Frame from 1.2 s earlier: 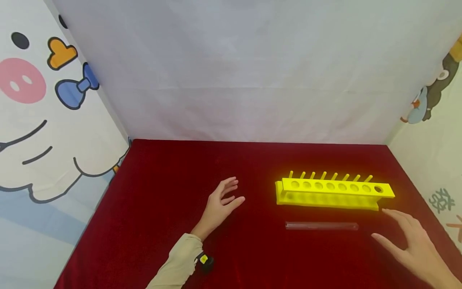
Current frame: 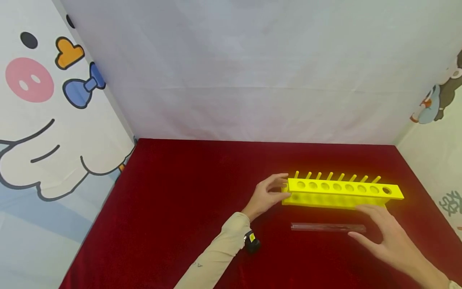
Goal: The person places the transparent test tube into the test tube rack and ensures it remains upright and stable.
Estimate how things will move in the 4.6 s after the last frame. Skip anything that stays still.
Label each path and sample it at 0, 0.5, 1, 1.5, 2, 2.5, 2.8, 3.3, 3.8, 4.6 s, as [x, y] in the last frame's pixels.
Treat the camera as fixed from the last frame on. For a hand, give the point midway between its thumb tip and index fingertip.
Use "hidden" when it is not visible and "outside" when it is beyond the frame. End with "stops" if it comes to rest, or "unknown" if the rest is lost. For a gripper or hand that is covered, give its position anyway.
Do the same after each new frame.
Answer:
transparent test tube: [328, 227] [328, 227] [328, 227] [328, 227] [328, 227] [327, 228] [327, 229] [332, 226] [335, 224] [341, 222]
right hand: [341, 218] [329, 217] [320, 219] [315, 221] [312, 224] [313, 224] [314, 225] [317, 223] [320, 221] [325, 219]

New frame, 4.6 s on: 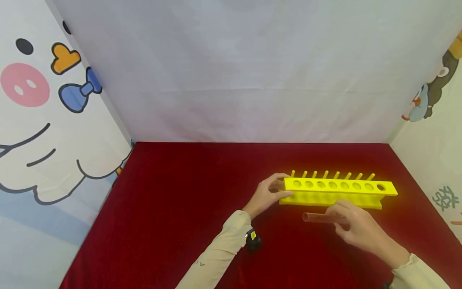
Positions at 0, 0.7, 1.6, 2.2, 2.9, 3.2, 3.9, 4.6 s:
transparent test tube: [337, 219] [341, 216] [346, 212] [349, 209] [354, 206] [355, 205] [358, 203] [363, 200]
right hand: [322, 217] [323, 215] [332, 210] [336, 206] [343, 205] [344, 205] [346, 204] [350, 201]

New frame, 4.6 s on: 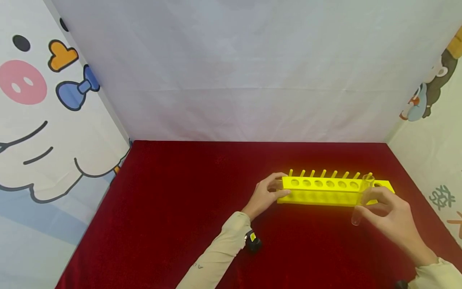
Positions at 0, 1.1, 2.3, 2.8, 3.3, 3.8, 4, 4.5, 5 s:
transparent test tube: [362, 200] [372, 198] [377, 190] [381, 188] [385, 185] [389, 181] [391, 179] [395, 174] [399, 169]
right hand: [349, 200] [359, 197] [365, 189] [368, 186] [371, 182] [375, 181] [376, 179] [379, 175] [382, 169]

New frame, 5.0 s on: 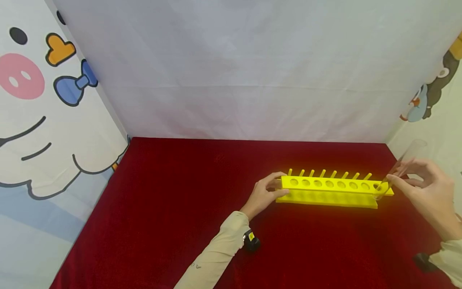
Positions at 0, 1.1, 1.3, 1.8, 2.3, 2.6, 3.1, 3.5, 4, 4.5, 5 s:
transparent test tube: [399, 169] [404, 161] [403, 162] [402, 164] [400, 166] [400, 167] [398, 168] [397, 170] [396, 173] [392, 175] [387, 177]
right hand: [382, 170] [386, 163] [386, 162] [384, 166] [383, 167] [383, 168] [381, 170] [380, 171] [380, 173] [377, 175] [374, 178]

